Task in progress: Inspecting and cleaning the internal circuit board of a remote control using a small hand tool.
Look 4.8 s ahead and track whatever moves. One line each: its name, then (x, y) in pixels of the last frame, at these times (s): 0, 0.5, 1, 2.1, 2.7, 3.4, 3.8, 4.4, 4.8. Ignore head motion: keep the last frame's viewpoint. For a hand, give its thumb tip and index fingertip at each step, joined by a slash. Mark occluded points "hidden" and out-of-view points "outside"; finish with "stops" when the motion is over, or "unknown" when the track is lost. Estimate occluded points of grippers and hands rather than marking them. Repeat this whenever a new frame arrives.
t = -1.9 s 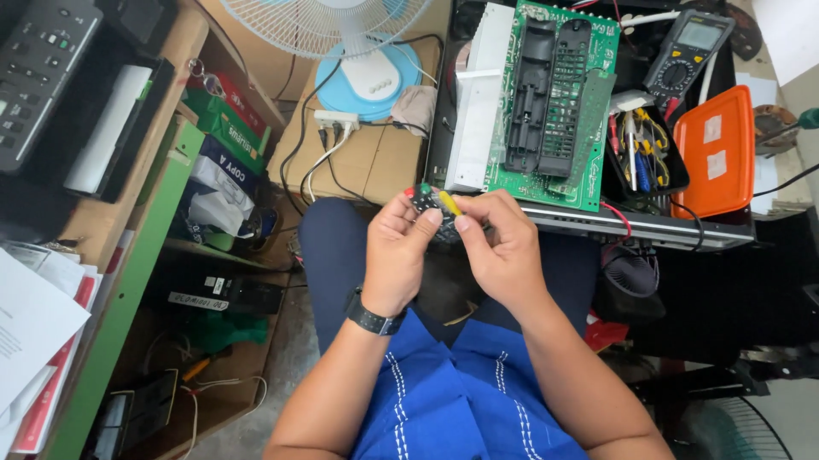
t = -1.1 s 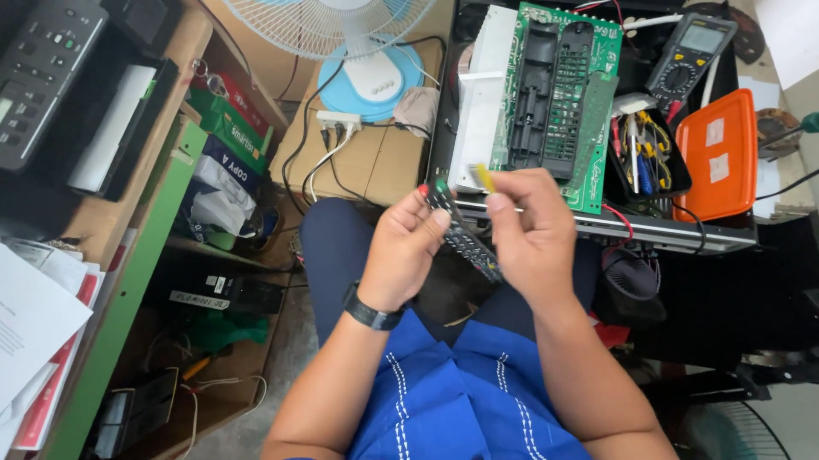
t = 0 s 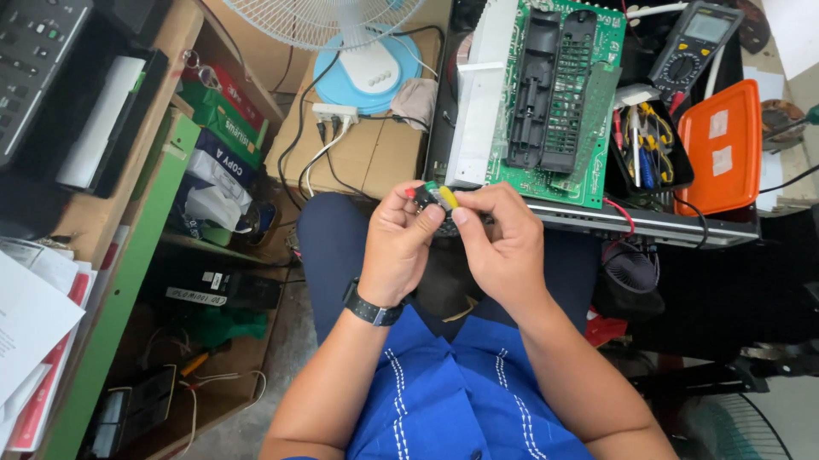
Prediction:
black rubber remote keypad: (439, 213) (437, 218) (432, 226) (429, 210) (440, 214) (448, 213) (449, 228) (448, 226) (441, 255)
small yellow brush: (461, 211) (463, 227) (474, 229) (464, 220) (496, 211) (505, 220) (512, 210) (472, 215) (469, 216)
left hand: (435, 204)/(424, 186) (432, 203)/(422, 187) (417, 193)/(409, 181) (421, 190)/(414, 180) (416, 185)/(411, 180) (438, 194)/(439, 186) (439, 194)/(436, 189) (438, 195)/(440, 185) (446, 210)/(452, 200)
right hand: (460, 209)/(457, 197) (459, 225)/(457, 214) (469, 222)/(467, 218) (460, 216)/(454, 215) (482, 212)/(480, 210) (472, 211)/(465, 205) (496, 201)/(479, 183) (466, 211)/(463, 203) (469, 212)/(463, 216)

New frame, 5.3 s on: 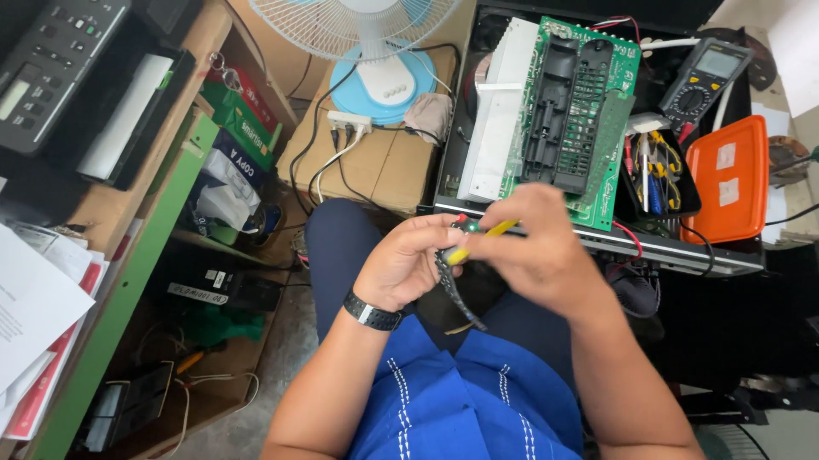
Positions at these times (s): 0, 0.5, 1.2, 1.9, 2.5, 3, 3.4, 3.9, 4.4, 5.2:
black rubber remote keypad: (447, 275) (449, 277) (452, 274) (453, 249) (460, 228) (460, 221) (448, 216) (440, 220) stops
small yellow brush: (480, 240) (476, 247) (488, 238) (516, 239) (519, 232) (524, 230) (523, 235) (513, 245) (511, 244) (480, 231)
left hand: (460, 236)/(471, 226) (460, 239)/(472, 229) (467, 237)/(477, 227) (466, 246)/(465, 204) (422, 213)/(432, 206) (438, 217)/(446, 248) (453, 227)/(463, 209) (451, 230)/(449, 226) (454, 228)/(456, 220) (456, 229)/(459, 221)
right hand: (485, 236)/(470, 244) (480, 244)/(468, 253) (485, 243)/(473, 251) (480, 228)/(469, 209) (480, 222)/(472, 203) (490, 212)/(485, 192) (488, 227)/(489, 196) (479, 241)/(477, 227) (482, 237)/(482, 227) (478, 226)/(471, 215)

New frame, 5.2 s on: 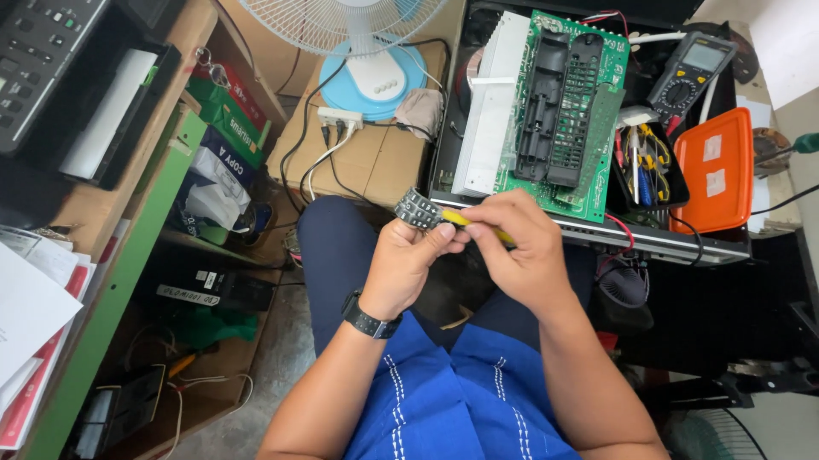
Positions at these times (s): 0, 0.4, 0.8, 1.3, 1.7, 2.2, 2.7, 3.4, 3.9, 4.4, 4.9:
small yellow brush: (476, 226) (478, 226) (485, 234) (474, 233) (480, 230) (471, 231) (509, 220) (482, 228) (498, 225) (488, 223) (492, 230)
right hand: (474, 221)/(467, 211) (477, 223)/(467, 217) (482, 228)/(472, 226) (473, 228)/(466, 225) (479, 225)/(471, 224) (472, 225)/(461, 224) (504, 212)/(496, 211) (484, 224)/(474, 221) (493, 219)/(484, 216) stops

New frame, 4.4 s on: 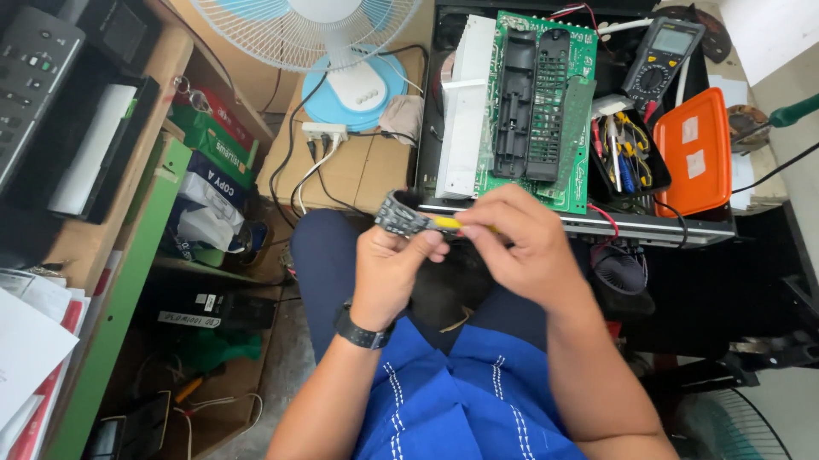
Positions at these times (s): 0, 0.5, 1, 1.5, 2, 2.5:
black rubber remote keypad: (412, 221) (409, 218) (388, 209) (416, 220) stops
small yellow brush: (466, 225) (471, 231) (496, 223) (486, 235) (490, 220) (464, 231)
left hand: (438, 230)/(438, 229) (438, 227)/(437, 228) (418, 218)/(420, 210) (449, 234)/(443, 219) (442, 226)/(444, 217) (437, 232)/(438, 219)
right hand: (469, 221)/(459, 220) (469, 223)/(459, 222) (478, 224)/(474, 211) (451, 238)/(453, 223) (490, 214)/(474, 201) (463, 229)/(455, 223)

